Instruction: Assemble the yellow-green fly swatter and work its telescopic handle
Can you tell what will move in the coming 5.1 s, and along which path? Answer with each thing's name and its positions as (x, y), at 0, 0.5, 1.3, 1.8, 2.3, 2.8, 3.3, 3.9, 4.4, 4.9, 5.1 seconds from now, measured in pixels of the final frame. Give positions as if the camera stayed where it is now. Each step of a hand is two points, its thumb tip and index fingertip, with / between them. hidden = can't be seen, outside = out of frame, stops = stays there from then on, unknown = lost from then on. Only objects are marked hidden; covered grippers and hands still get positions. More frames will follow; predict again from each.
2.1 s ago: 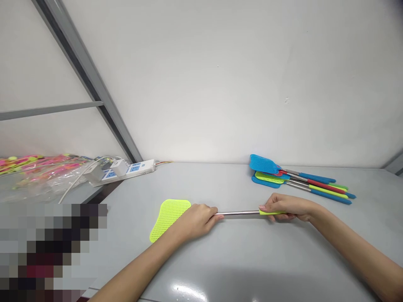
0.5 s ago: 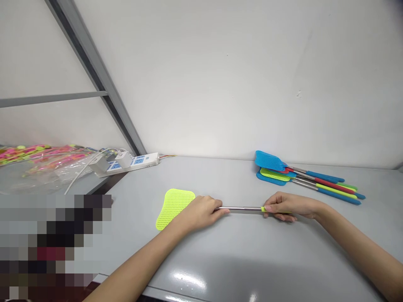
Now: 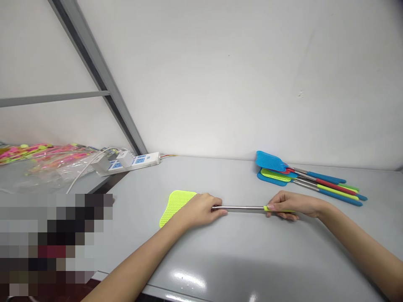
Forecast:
yellow-green fly swatter with metal shaft: (230, 207) (230, 206) (231, 207) (234, 210) (235, 214) (235, 212) (233, 210) (235, 215) stops
left hand: (227, 211)/(215, 216) (223, 203)/(214, 210) (227, 210)/(217, 215) (229, 213)/(217, 219) (231, 217)/(218, 221) (231, 215)/(218, 220) (230, 213)/(218, 219) (233, 217)/(220, 221) stops
right hand: (269, 208)/(272, 220) (268, 207)/(270, 219) (271, 206)/(273, 218) (274, 209)/(281, 222) (272, 212)/(285, 224) (273, 210)/(283, 225) (265, 211)/(274, 222) (270, 217)/(276, 227) (259, 214)/(263, 227) (256, 213)/(257, 225) (254, 215)/(260, 229)

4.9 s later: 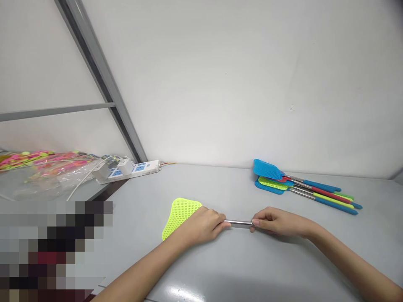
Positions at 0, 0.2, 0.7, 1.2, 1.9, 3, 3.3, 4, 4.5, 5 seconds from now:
yellow-green fly swatter with metal shaft: (232, 222) (234, 223) (231, 218) (235, 229) (231, 216) (229, 220) (225, 212) (228, 218) stops
left hand: (231, 225)/(218, 229) (232, 226)/(220, 230) (228, 222)/(215, 226) (234, 233)/(221, 234) (225, 216)/(216, 223) (225, 219)/(215, 227) (221, 213)/(211, 221) (225, 217)/(215, 225) stops
right hand: (254, 221)/(256, 235) (252, 223)/(259, 239) (256, 222)/(263, 232) (262, 236)/(272, 242) (258, 220)/(266, 231) (260, 224)/(265, 232) (261, 217)/(268, 226) (264, 221)/(266, 231) (264, 219)/(270, 234) (268, 221)/(268, 227)

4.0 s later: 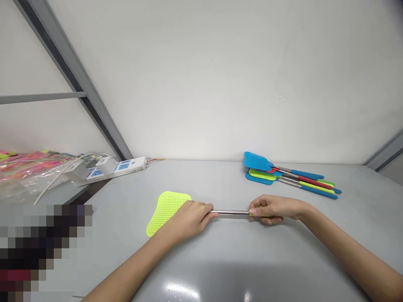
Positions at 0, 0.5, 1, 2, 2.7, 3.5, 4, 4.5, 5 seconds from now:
left hand: (216, 212)/(205, 220) (218, 215)/(206, 221) (218, 212)/(207, 222) (221, 213)/(209, 221) (219, 217)/(211, 221) (219, 214)/(210, 217) (216, 218)/(207, 224) (218, 220)/(209, 226) (223, 222)/(217, 218)

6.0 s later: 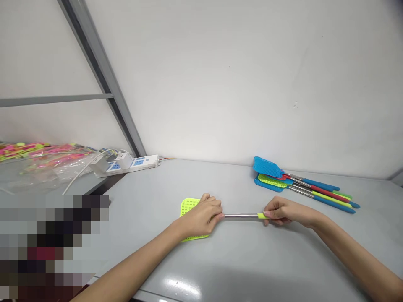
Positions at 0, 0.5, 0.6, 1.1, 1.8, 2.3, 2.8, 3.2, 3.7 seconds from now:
left hand: (223, 215)/(213, 222) (225, 218)/(217, 226) (225, 218)/(218, 226) (226, 215)/(214, 222) (229, 219)/(219, 227) (229, 219)/(219, 225) (228, 222)/(219, 228) (231, 224)/(222, 228) (224, 217)/(214, 224)
right hand: (264, 214)/(270, 227) (263, 220)/(273, 232) (263, 220)/(272, 233) (266, 212)/(270, 219) (262, 211)/(271, 226) (263, 216)/(262, 221) (257, 218)/(262, 233) (258, 216)/(261, 230) (258, 218)/(265, 228)

